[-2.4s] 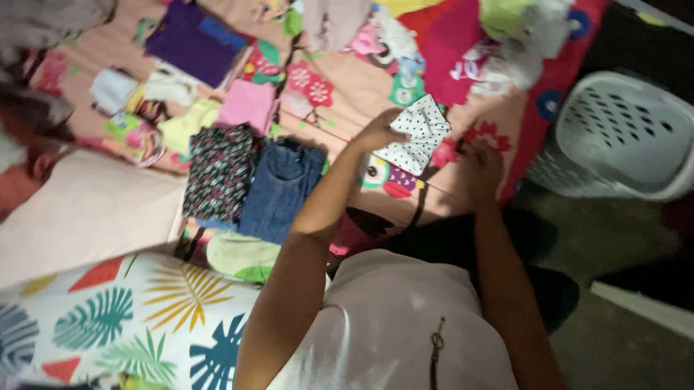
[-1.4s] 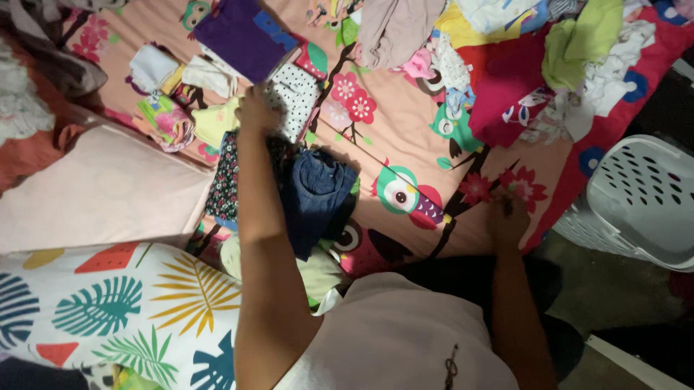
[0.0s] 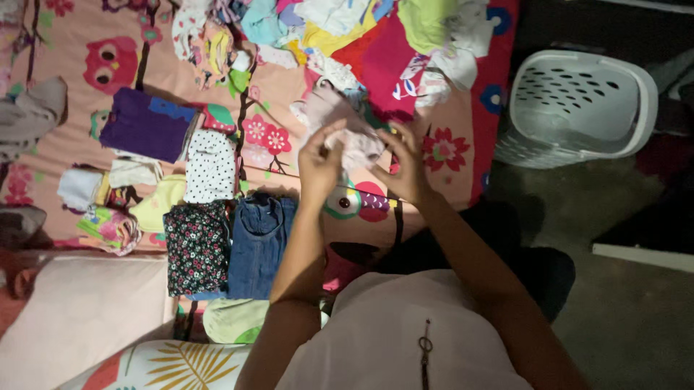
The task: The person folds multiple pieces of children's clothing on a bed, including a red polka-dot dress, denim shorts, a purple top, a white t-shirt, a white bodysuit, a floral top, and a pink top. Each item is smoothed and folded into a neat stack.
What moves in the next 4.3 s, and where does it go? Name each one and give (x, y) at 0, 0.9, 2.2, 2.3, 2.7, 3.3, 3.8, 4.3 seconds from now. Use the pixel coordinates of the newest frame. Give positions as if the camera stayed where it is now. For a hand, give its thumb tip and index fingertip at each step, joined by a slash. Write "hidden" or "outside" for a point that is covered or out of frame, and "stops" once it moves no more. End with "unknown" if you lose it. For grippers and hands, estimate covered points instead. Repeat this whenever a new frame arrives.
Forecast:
pale pink pants: (343, 128) (379, 189) (380, 165) (380, 167) (401, 152) (390, 189) (389, 122) (382, 185)
left hand: (344, 133)/(341, 120) (340, 135)/(335, 142) (343, 142)/(340, 126) (341, 137)/(344, 126) (411, 199)/(400, 150) (376, 177)/(365, 115) (372, 181)/(364, 147) (352, 229)/(369, 206)
right hand: (375, 165)/(387, 136) (438, 197)/(432, 177) (455, 169)/(417, 167) (454, 166)/(405, 154) (398, 151)/(402, 99) (412, 167)/(407, 149) (429, 175)/(404, 161) (422, 218)/(399, 209)

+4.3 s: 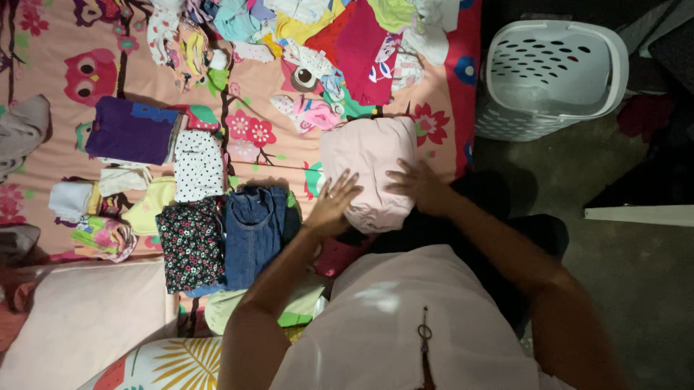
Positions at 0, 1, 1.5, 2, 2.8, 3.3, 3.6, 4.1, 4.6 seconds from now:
pale pink pants: (370, 171) (373, 147) (379, 147) (360, 152) (188, 154) (190, 167) stops
bright pink sock: (318, 115) (318, 115) (318, 115) (318, 115) (318, 115) (318, 115) (318, 115) (378, 151) (411, 127)
white patterned sock: (284, 105) (284, 105) (284, 105) (284, 105) (284, 105) (284, 105) (292, 92) (351, 143) (366, 156)
left hand: (344, 217)/(358, 193) (368, 148)/(362, 122) (378, 140)/(363, 113) (360, 141)/(355, 118) (179, 156)/(146, 152) (262, 117)/(249, 113) (304, 98)/(295, 99) (357, 144)/(360, 139) (363, 156)/(361, 150)
right hand: (412, 201)/(389, 194) (373, 149)/(369, 125) (432, 134)/(429, 128) (427, 138)/(426, 135) (421, 141)/(420, 140) (423, 142)/(422, 137) (420, 143)/(418, 135) (384, 145)/(386, 132) (383, 154)/(386, 139)

